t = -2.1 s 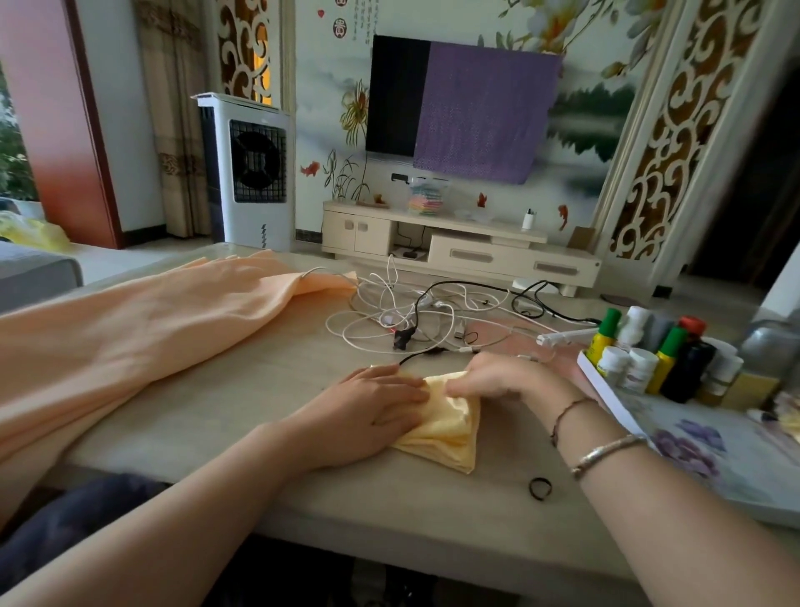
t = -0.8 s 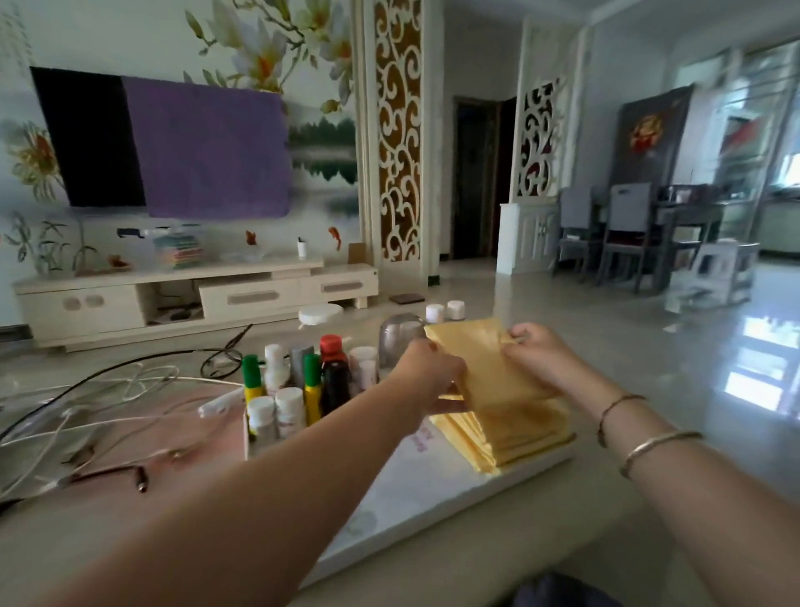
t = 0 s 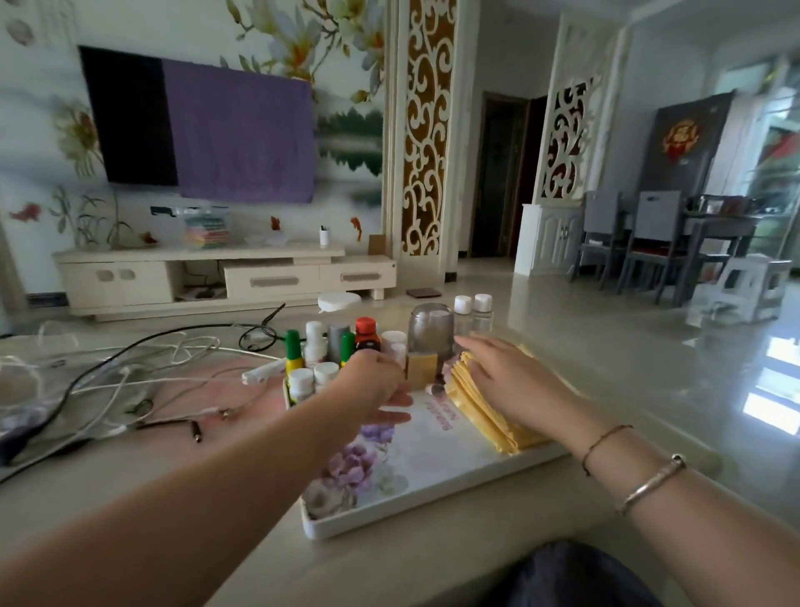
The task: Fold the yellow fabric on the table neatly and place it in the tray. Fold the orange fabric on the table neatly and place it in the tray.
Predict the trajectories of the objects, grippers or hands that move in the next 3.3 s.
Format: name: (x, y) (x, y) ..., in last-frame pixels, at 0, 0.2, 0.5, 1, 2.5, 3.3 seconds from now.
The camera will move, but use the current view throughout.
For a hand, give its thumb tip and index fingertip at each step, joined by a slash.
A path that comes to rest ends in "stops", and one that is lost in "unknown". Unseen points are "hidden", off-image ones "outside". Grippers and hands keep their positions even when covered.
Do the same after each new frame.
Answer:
left hand: (403, 378)/(408, 374) (286, 386)/(294, 383) outside outside outside outside
right hand: (466, 357)/(452, 331) (329, 363)/(312, 331) (2, 466)/outside outside outside (86, 377)/(58, 390)

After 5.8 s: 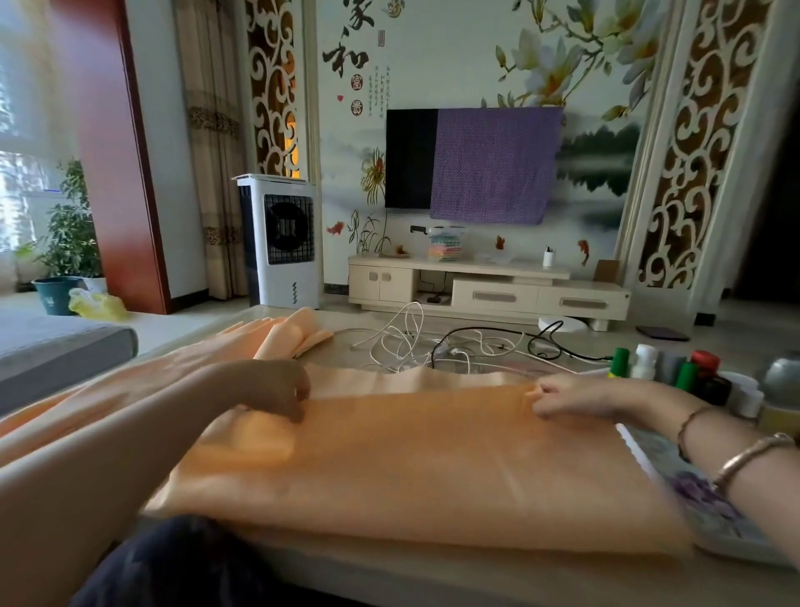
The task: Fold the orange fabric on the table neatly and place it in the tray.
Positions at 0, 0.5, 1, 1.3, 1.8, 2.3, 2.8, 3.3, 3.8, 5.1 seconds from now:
orange cloth: (419, 457) (436, 439) (447, 441) (446, 433) (435, 420) (434, 407) (430, 436) (432, 425) (408, 424) (398, 422)
left hand: (298, 415)/(301, 406) (337, 363)/(345, 364) (345, 360)/(353, 347) (377, 365)/(375, 351) (423, 486)/(427, 438) (353, 414)/(373, 411) (328, 393)/(317, 406) (344, 380)/(360, 366) (489, 439)/(484, 409) (436, 399)/(409, 384)
right hand: (536, 418)/(541, 409) (517, 410)/(530, 381) (538, 385)/(547, 379) (518, 386)/(514, 358) (480, 486)/(466, 446) (540, 416)/(520, 412) (512, 408)/(524, 424) (506, 399)/(516, 389) (509, 402)/(518, 396) (461, 391)/(448, 387)

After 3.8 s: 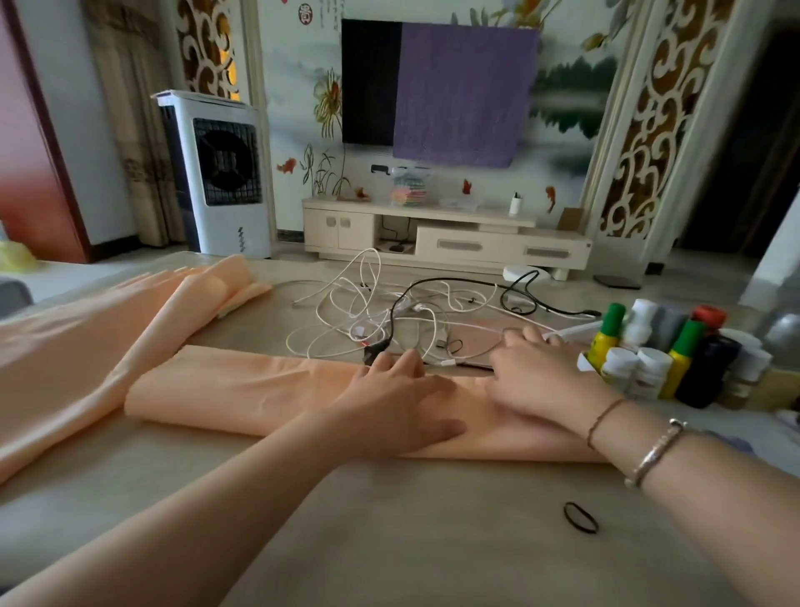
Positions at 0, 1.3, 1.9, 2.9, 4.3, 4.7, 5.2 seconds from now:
orange cloth: (362, 403) (344, 405) (377, 406) (401, 420) (427, 420) (481, 414) (491, 416)
left hand: (462, 423)/(456, 382) (396, 374)/(362, 353) (366, 384)/(366, 327) (408, 393)/(409, 351) (393, 310)/(406, 337) (494, 432)/(475, 374) (470, 419)/(514, 387)
right hand: (485, 371)/(495, 362) (428, 362)/(412, 358) (444, 374)/(462, 351) (445, 418)/(447, 363) (456, 351)/(425, 371) (518, 354)/(502, 359) (520, 379)/(518, 360)

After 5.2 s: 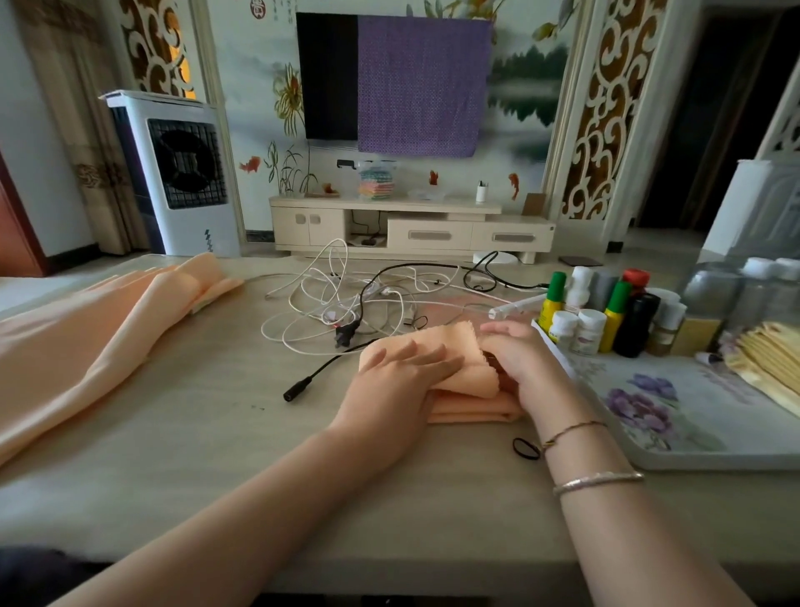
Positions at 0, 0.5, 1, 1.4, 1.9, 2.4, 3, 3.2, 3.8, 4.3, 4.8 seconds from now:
orange cloth: (448, 373) (447, 375) (450, 374) (494, 304) (744, 293) outside outside outside hidden hidden hidden
orange cloth: (94, 340) (94, 340) (94, 340) (94, 340) (94, 340) (94, 340) (94, 340) (94, 340) (94, 340) outside (182, 362)
left hand: (431, 378)/(468, 347) (485, 391)/(491, 355) (502, 419)/(504, 371) (478, 339)/(482, 272) (636, 237)/(645, 239) outside (781, 360)/(787, 362) (742, 339)/(751, 341) (232, 324)/(250, 319) (131, 329)/(132, 345) (258, 265)/(266, 283)
right hand: (476, 343)/(475, 328) (488, 344)/(494, 323) (491, 339)/(507, 344) (494, 290)/(490, 281) (723, 251)/(698, 271) outside outside/(780, 329) outside/(781, 271) (358, 324)/(344, 292) (219, 329)/(211, 322) (288, 290)/(270, 293)

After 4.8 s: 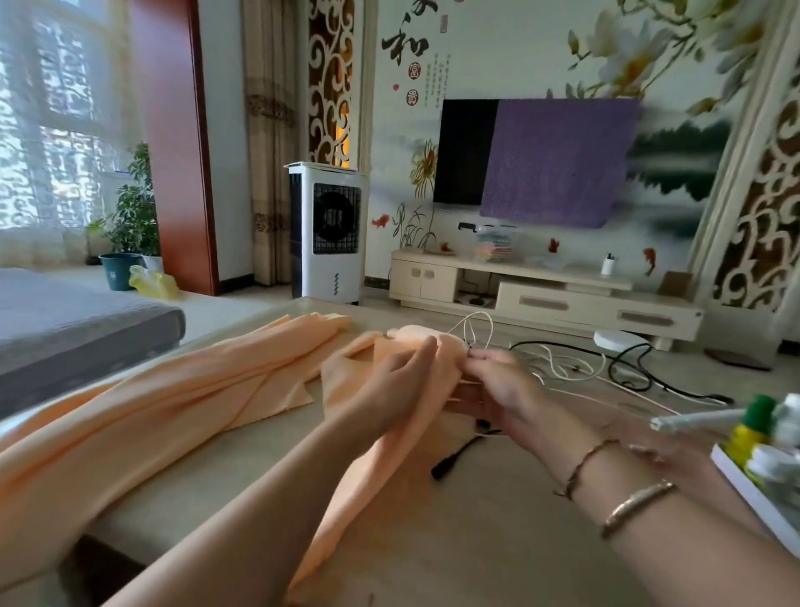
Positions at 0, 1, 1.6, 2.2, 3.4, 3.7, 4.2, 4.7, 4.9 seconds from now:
orange cloth: (388, 432) (511, 462) (489, 435) (476, 460) (504, 412) (506, 393) (523, 388) (554, 412) (534, 423)
left hand: (438, 341)/(447, 361) (473, 452)/(459, 411) (428, 425)/(422, 437) (447, 420)/(444, 407) (455, 332)/(454, 336) (447, 298)/(451, 299) (515, 337)/(517, 305) (530, 383)/(535, 363) (502, 394)/(515, 370)
right hand: (452, 364)/(437, 365) (557, 459)/(557, 446) (628, 397)/(663, 373) (534, 420)/(545, 376) (562, 326)/(550, 328) (593, 354)/(585, 360) (589, 322)/(567, 293) (600, 393)/(593, 401) (544, 428)/(525, 417)

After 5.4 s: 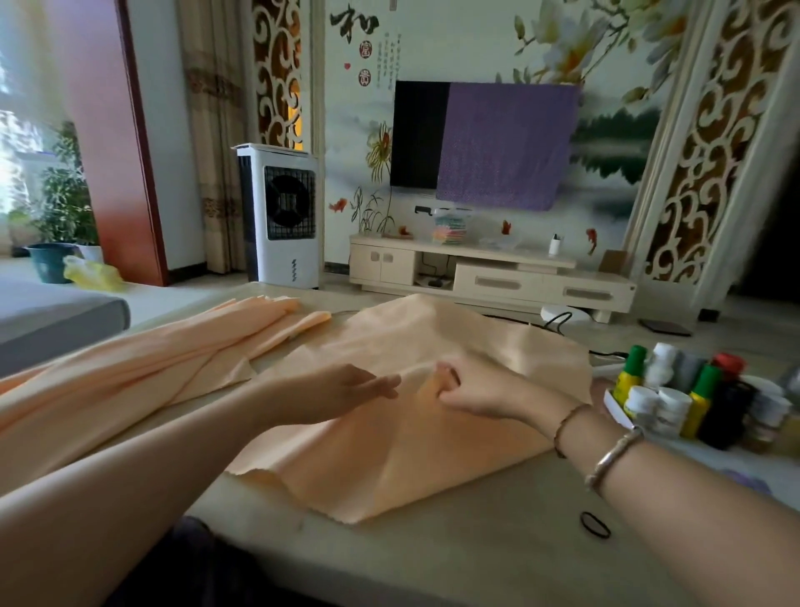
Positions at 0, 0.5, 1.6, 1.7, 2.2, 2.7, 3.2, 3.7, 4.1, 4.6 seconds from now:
orange cloth: (406, 400) (444, 375) (444, 412) (447, 412) (448, 404) (410, 393) (411, 393) (424, 396) (434, 389) (425, 466)
left hand: (402, 380)/(402, 397) (362, 378)/(353, 388) (353, 333)/(355, 341) (358, 337)/(360, 343) (372, 335)/(363, 328) (294, 365)/(256, 359) (251, 392)/(240, 372) (369, 404)/(364, 368) (335, 415)/(386, 397) (318, 411)/(314, 426)
right hand: (443, 395)/(447, 390) (566, 331)/(560, 336) (565, 351)/(561, 346) (565, 355)/(560, 353) (564, 353)/(567, 342) (399, 369)/(414, 352) (476, 437)/(450, 380) (507, 440)/(464, 401) (529, 432)/(485, 431) (526, 435)/(534, 444)

